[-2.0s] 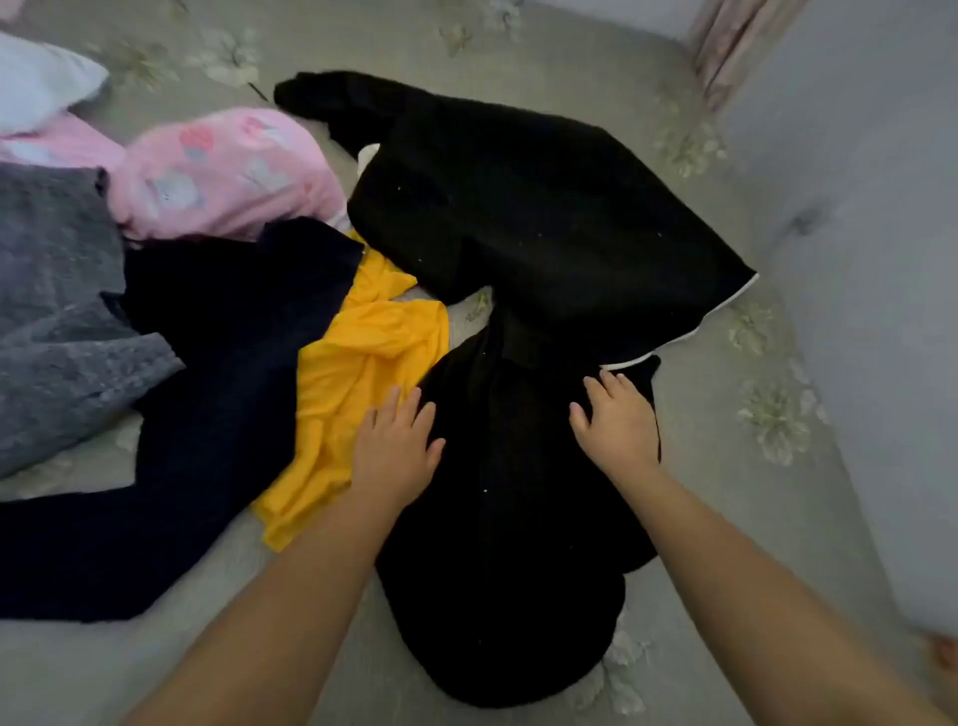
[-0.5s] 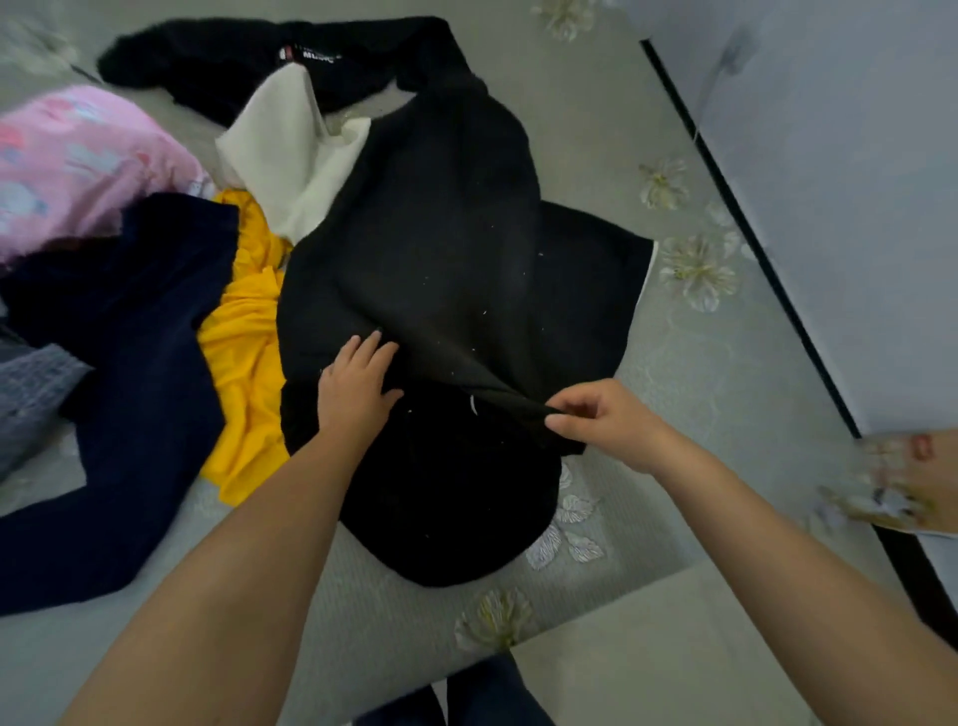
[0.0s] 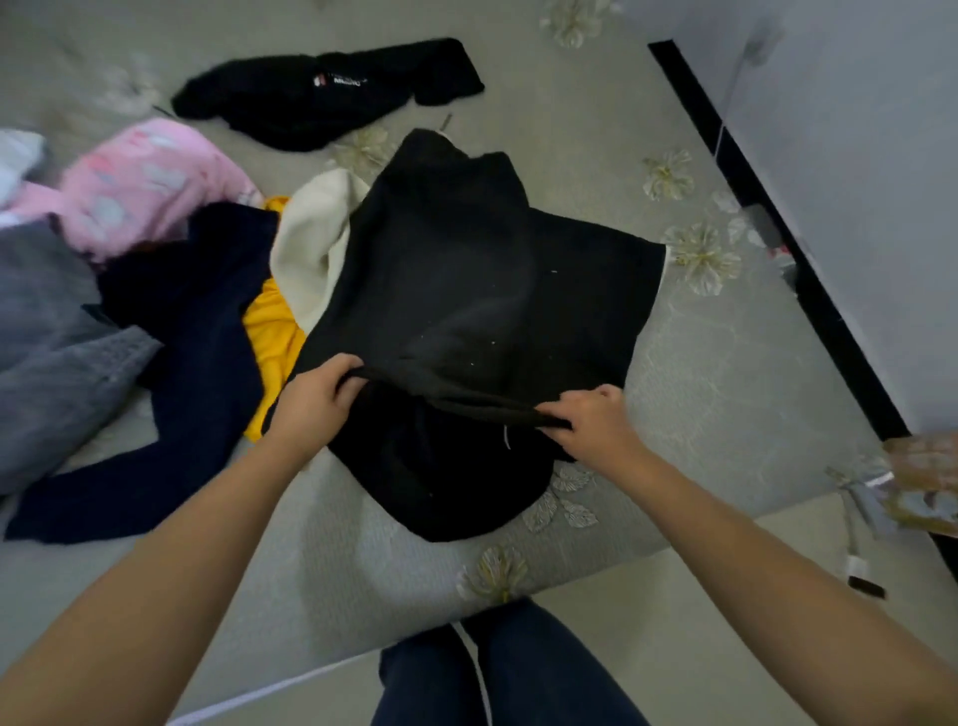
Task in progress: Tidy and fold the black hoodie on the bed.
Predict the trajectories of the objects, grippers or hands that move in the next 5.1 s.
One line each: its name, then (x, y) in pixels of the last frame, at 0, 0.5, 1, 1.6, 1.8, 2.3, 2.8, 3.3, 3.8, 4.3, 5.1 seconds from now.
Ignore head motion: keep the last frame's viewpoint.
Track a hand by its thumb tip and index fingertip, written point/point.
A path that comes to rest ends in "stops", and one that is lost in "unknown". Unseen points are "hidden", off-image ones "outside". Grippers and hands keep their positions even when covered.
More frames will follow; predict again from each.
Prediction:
black hoodie with cream hood: (464, 307) (191, 509) hidden (567, 403) (553, 361) (506, 337) (493, 327) (505, 334) (486, 357) (510, 482) (493, 426)
left hand: (356, 371)/(356, 357) outside unknown
right hand: (534, 414)/(525, 394) (341, 411)/(373, 396) unknown

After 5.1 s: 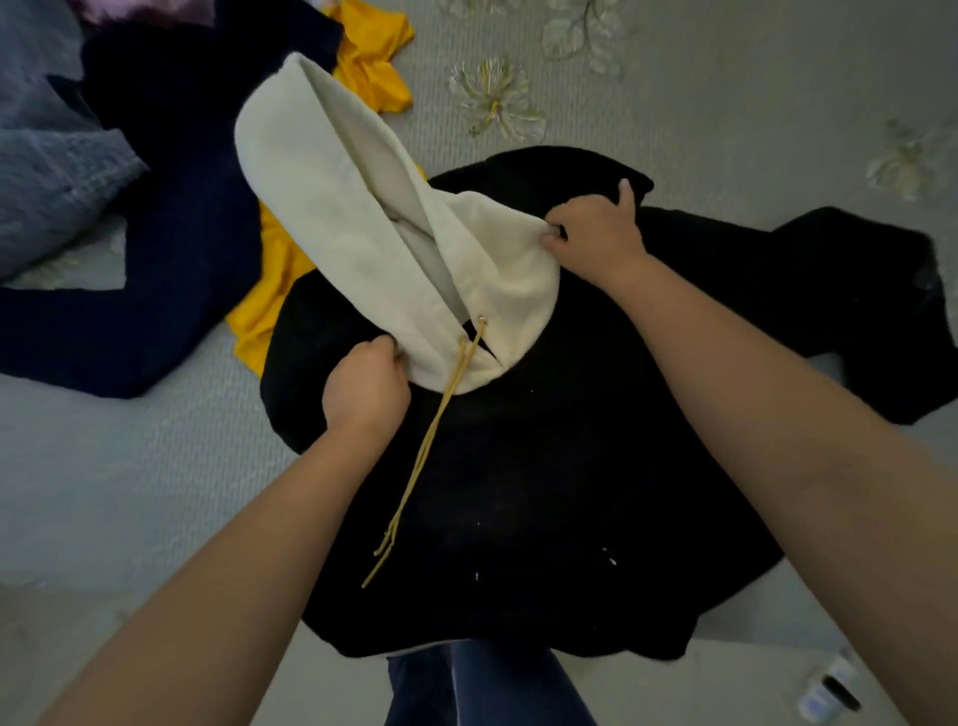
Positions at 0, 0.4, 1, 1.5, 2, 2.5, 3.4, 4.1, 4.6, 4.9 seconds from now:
black hoodie with cream hood: (531, 464) (561, 411) (550, 337) (528, 341) (524, 401) (496, 419) (456, 354) (583, 420) (584, 408) (541, 390)
left hand: (391, 346)/(386, 364) outside (441, 238)/(418, 183) (369, 433)/(324, 397) (311, 518)/(313, 458) (308, 490)/(307, 465) (253, 290)/(246, 271) (560, 333)/(585, 282) (502, 206)/(516, 190) outside
right hand: (545, 228)/(552, 226) outside (627, 257)/(649, 226) (681, 495)/(717, 476) (680, 657)/(692, 611) (549, 540)/(566, 507) (338, 190)/(337, 197) (671, 449)/(698, 387) (648, 304)/(655, 283) (480, 99)/(477, 89)

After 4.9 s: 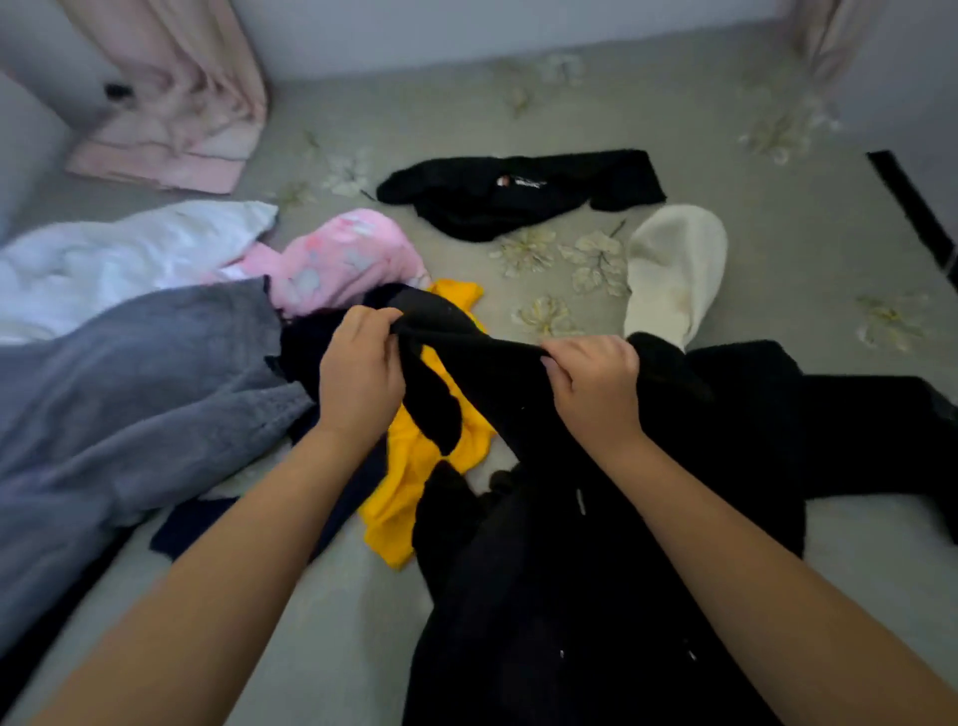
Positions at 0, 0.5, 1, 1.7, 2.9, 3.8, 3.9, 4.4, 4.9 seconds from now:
black hoodie with cream hood: (629, 554) (454, 506) (457, 520) (409, 566) (616, 547) (594, 541) (595, 542) (586, 522) (591, 539)
left hand: (388, 338)/(392, 325) (131, 475)/(119, 457) (202, 589)/(191, 573) (183, 481)/(195, 466) (488, 462)/(502, 407) (447, 401)/(456, 364) (458, 406)/(473, 393) (427, 377)/(429, 355) (477, 473)/(466, 438)
right hand: (550, 365)/(547, 359) (257, 393)/(258, 376) (375, 495)/(353, 462) (355, 497)/(353, 457) (728, 488)/(753, 454) (684, 456)/(679, 435) (688, 450)/(686, 447) (704, 403)/(698, 400) (635, 462)/(642, 432)

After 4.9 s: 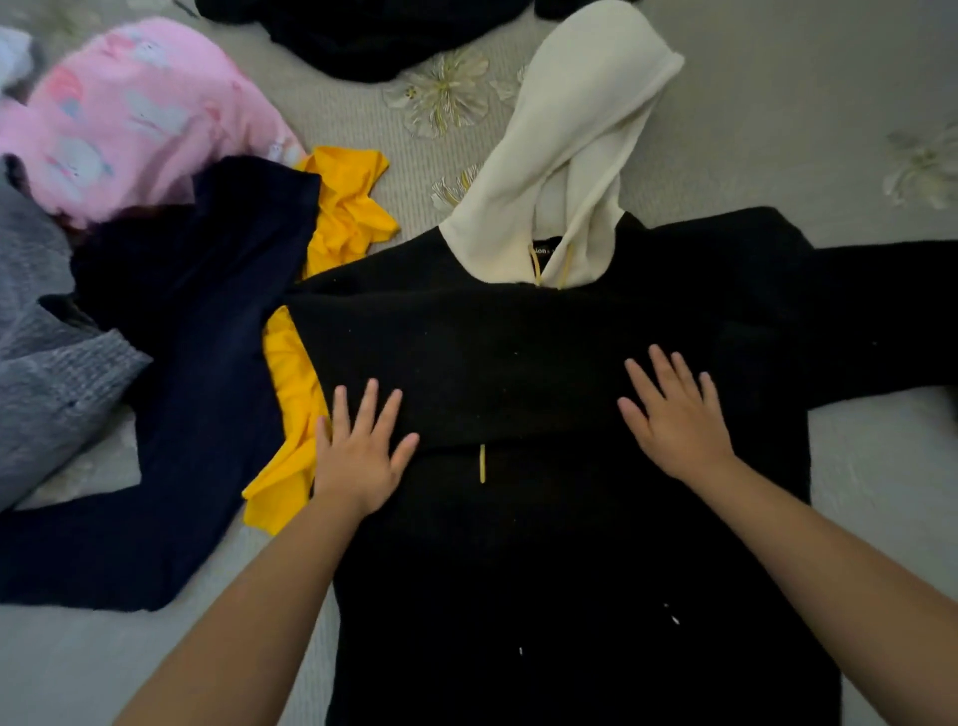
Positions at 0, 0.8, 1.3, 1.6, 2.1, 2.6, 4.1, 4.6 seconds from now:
black hoodie with cream hood: (569, 501) (551, 472) (652, 471) (777, 572) (549, 561) (523, 527) (645, 489) (614, 489)
left hand: (415, 432)/(395, 385) (739, 433)/(721, 374) (735, 432)/(715, 375) (683, 424)/(654, 364) (221, 567)/(189, 518) (381, 457)/(362, 400) (759, 275)/(741, 274) (634, 287)/(605, 287)
right hand: (621, 398)/(628, 355) outside outside outside (302, 393)/(297, 380) (603, 452)/(591, 366) (743, 486)/(767, 464) (759, 314)/(758, 283)

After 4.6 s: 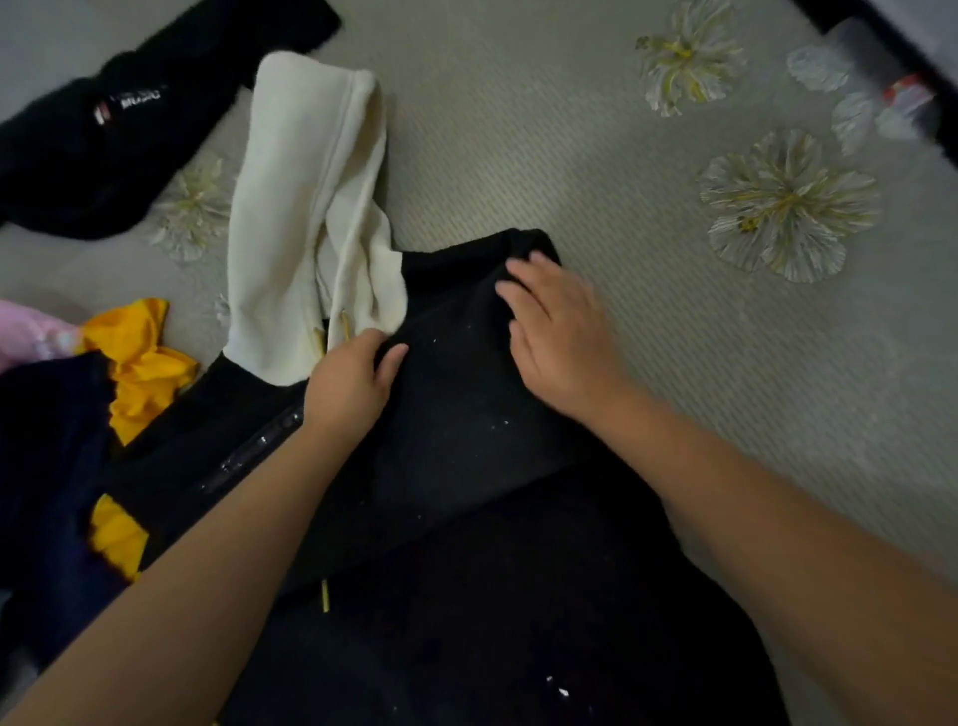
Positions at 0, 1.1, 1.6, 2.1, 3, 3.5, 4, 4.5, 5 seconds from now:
black hoodie with cream hood: (434, 576) (410, 533) (311, 585) (359, 654) (402, 676) (439, 642) (439, 664) outside outside
left hand: (397, 341)/(381, 346) (241, 427)/(205, 408) (248, 432)/(216, 409) (336, 511)/(360, 539) (307, 579)/(239, 549) (410, 652)/(369, 597) outside outside outside
right hand: (517, 323)/(510, 286) (276, 210)/(248, 192) (326, 390)/(328, 390) (364, 409)/(442, 356) (448, 543)/(439, 483) (521, 560)/(495, 496) outside outside outside

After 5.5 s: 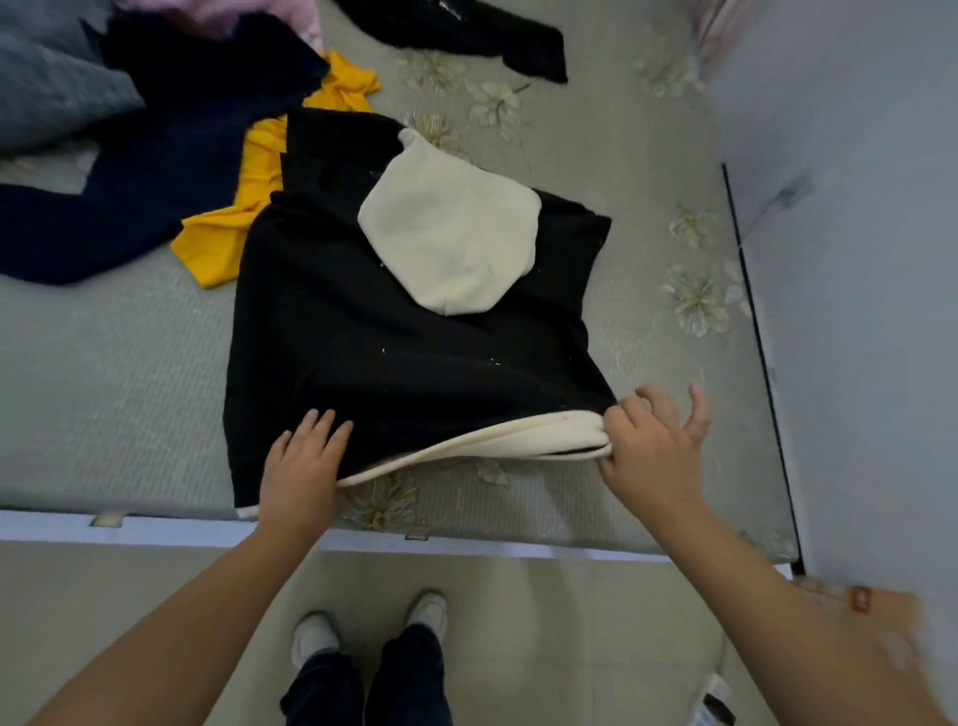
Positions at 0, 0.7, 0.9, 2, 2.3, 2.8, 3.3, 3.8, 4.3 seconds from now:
black hoodie with cream hood: (419, 322) (396, 365) (377, 352) (396, 350) (407, 352) (407, 334) (492, 230) (457, 268) (467, 239)
left hand: (322, 470)/(339, 414) (72, 551)/(136, 487) (64, 442)/(95, 416) (344, 534)/(370, 468) (338, 502)/(369, 453) (272, 408)/(301, 380) (386, 93)/(401, 74) (367, 203)/(350, 165) (320, 101)/(301, 96)
right hand: (617, 429)/(619, 439) (562, 533)/(553, 518) (549, 440)/(569, 396) (601, 503)/(593, 473) (503, 520)/(490, 462) (581, 456)/(553, 421) (612, 202)/(604, 191) (552, 259)/(569, 245) (617, 266)/(626, 251)

